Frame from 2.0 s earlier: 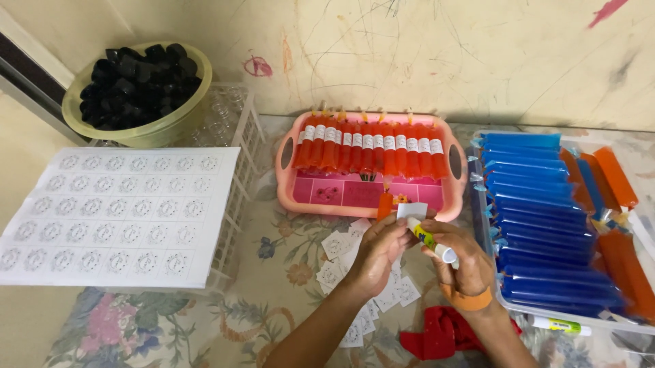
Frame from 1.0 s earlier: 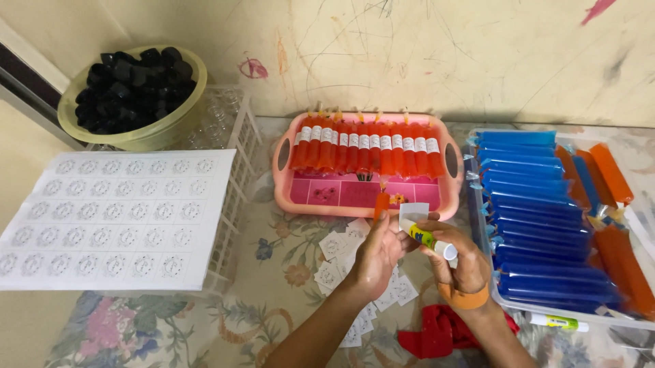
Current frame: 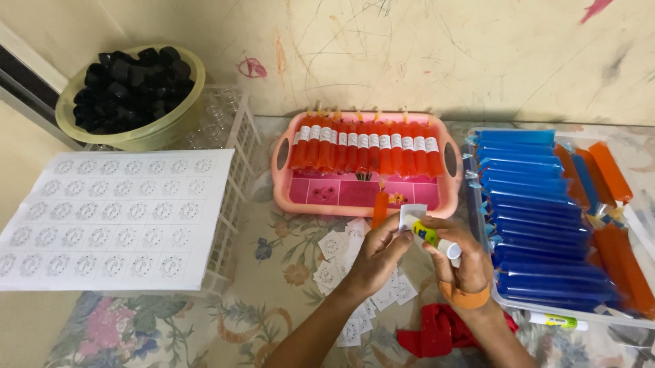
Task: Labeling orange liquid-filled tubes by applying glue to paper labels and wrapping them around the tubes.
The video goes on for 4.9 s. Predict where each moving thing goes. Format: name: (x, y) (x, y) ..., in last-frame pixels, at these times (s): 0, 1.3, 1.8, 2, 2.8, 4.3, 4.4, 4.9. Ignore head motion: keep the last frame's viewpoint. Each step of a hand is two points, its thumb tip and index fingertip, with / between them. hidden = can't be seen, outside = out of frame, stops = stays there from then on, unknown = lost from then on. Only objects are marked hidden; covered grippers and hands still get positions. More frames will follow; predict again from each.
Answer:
white and yellow glue stick: (434, 238) (434, 236) (426, 238) (423, 240) (438, 236) (497, 219) (495, 218) (489, 223)
small white paper label: (412, 215) (411, 214) (410, 213) (409, 212) (413, 216) (411, 224) (411, 223) (416, 233)
left hand: (411, 233)/(427, 223) (378, 219)/(422, 209) (373, 215)/(421, 211) (370, 213)/(421, 210) (412, 234)/(418, 236) (397, 229)/(417, 221) (398, 230)/(415, 227) (401, 234)/(419, 228)
right hand: (429, 248)/(438, 234) (431, 245)/(441, 232) (426, 250)/(433, 235) (423, 251)/(429, 237) (436, 248)/(450, 234) (506, 213)/(512, 197) (505, 214)/(510, 197) (496, 221)/(490, 213)

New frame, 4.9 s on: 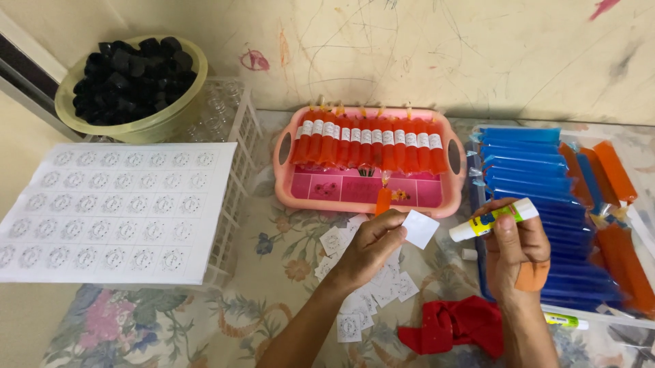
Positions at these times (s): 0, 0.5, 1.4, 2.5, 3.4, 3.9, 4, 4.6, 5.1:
white and yellow glue stick: (493, 220) (454, 241) (466, 238) (472, 235) (461, 232) (462, 227) (448, 234) (457, 228) (449, 232)
small white paper label: (420, 229) (426, 240) (429, 228) (426, 222) (429, 224) (425, 220) (416, 219) (431, 219) (442, 210)
left hand: (404, 230)/(422, 224) (415, 240)/(423, 226) (417, 235)/(429, 210) (416, 227)/(427, 204) (417, 229)/(430, 204) (416, 226)/(429, 202) (411, 223)/(423, 203) (414, 228)/(431, 212) (414, 229)/(433, 224)
right hand: (501, 218)/(495, 210) (443, 251)/(458, 234) (464, 249)/(481, 235) (463, 242)/(483, 234) (454, 238)/(469, 230) (453, 235)/(469, 222) (439, 242)/(454, 229) (448, 236)/(463, 225) (439, 243)/(455, 228)

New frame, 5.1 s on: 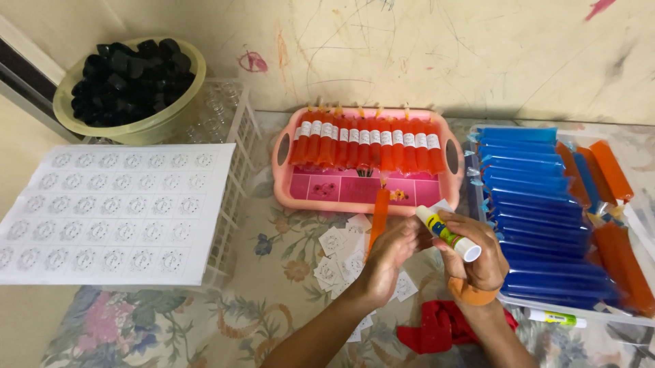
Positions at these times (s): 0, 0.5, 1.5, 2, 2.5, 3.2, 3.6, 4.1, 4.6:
white and yellow glue stick: (446, 232) (440, 235) (442, 234) (462, 227) (463, 227) (432, 238) (445, 235) (457, 231) (448, 235)
small white paper label: (439, 210) (427, 209) (421, 214) (427, 221) (419, 215) (412, 206) (418, 212) (424, 219) (425, 220)
left hand: (411, 230)/(431, 224) (402, 224)/(423, 209) (403, 221)/(417, 209) (412, 226)/(425, 221) (403, 221)/(415, 215) (395, 216)/(409, 213) (403, 219)/(414, 214) (408, 226)/(420, 222) (411, 228)/(423, 215)
right hand: (437, 243)/(453, 228) (432, 244)/(444, 228) (433, 244)/(445, 227) (453, 236)/(469, 223) (456, 233)/(469, 224) (424, 250)/(434, 230) (435, 244)/(449, 228) (445, 237)/(462, 225) (438, 242)/(453, 231)

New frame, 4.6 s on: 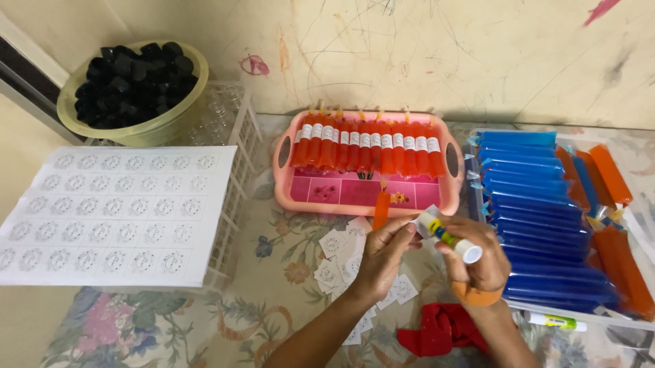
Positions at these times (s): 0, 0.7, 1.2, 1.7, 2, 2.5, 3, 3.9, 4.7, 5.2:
white and yellow glue stick: (448, 237) (462, 227) (445, 234) (429, 238) (453, 224) (422, 261) (430, 262) stops
small white paper label: (426, 222) (425, 224) (415, 213) (411, 207) (383, 192) (392, 198) (424, 239) (445, 218) (442, 220) (426, 233)
orange liquid-filled tube: (381, 215) (381, 215) (381, 215) (381, 215) (381, 215) (381, 215) (381, 215) (379, 227) (392, 214) (420, 225)
left hand: (412, 230)/(424, 217) (412, 230)/(422, 218) (401, 220)/(411, 215) (395, 217)/(406, 208) (367, 200)/(373, 189) (374, 201)/(381, 190) (416, 231)/(424, 205) (376, 231)/(364, 240) (394, 215)/(400, 204) (403, 226)/(426, 212)
right hand: (439, 244)/(454, 233) (454, 232)/(467, 221) (436, 240)/(449, 226) (421, 250)/(430, 231) (441, 223)/(448, 213) (410, 253)/(424, 244) (435, 233)/(434, 211) (455, 224)/(459, 224) (450, 223)/(453, 225) (439, 236)/(442, 232)

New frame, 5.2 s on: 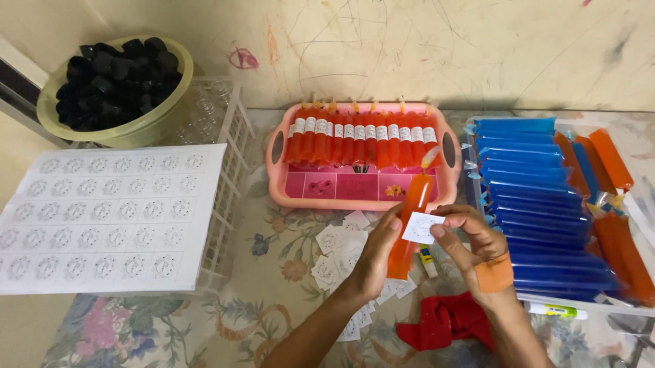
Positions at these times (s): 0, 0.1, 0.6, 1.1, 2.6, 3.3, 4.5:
left hand: (398, 222)/(422, 206) (402, 226)/(424, 209) (411, 230)/(424, 206) (408, 229)/(428, 207) (409, 226)/(427, 212) (410, 227)/(430, 218) (402, 224)/(430, 213)
right hand: (436, 231)/(438, 227) (435, 232)/(439, 228) (432, 232)/(436, 230) (430, 232)/(435, 229) (430, 230)/(437, 228) (427, 231)/(443, 216) (422, 242)/(436, 224)

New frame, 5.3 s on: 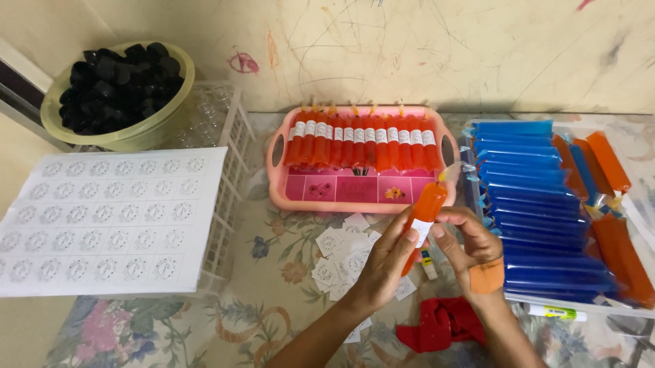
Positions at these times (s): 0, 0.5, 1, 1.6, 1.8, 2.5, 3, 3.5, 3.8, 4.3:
orange liquid-filled tube: (421, 227) (432, 223) (430, 223) (428, 225) (430, 223) (430, 228) (420, 239) stops
left hand: (414, 232)/(427, 204) (422, 240)/(430, 203) (422, 237)/(435, 202) (416, 235)/(438, 203) (417, 242)/(426, 205) (422, 244)/(436, 209) (409, 228)/(438, 223) (413, 230)/(438, 228) (414, 230)/(446, 227) (414, 226)/(437, 224)
right hand: (435, 230)/(438, 219) (433, 228)/(439, 218) (431, 227)/(437, 220) (418, 236)/(432, 217) (420, 234)/(433, 221) (447, 219)/(437, 219) (432, 233)/(440, 223) (434, 233)/(444, 228) (438, 229)/(449, 230) (438, 226)/(438, 222)

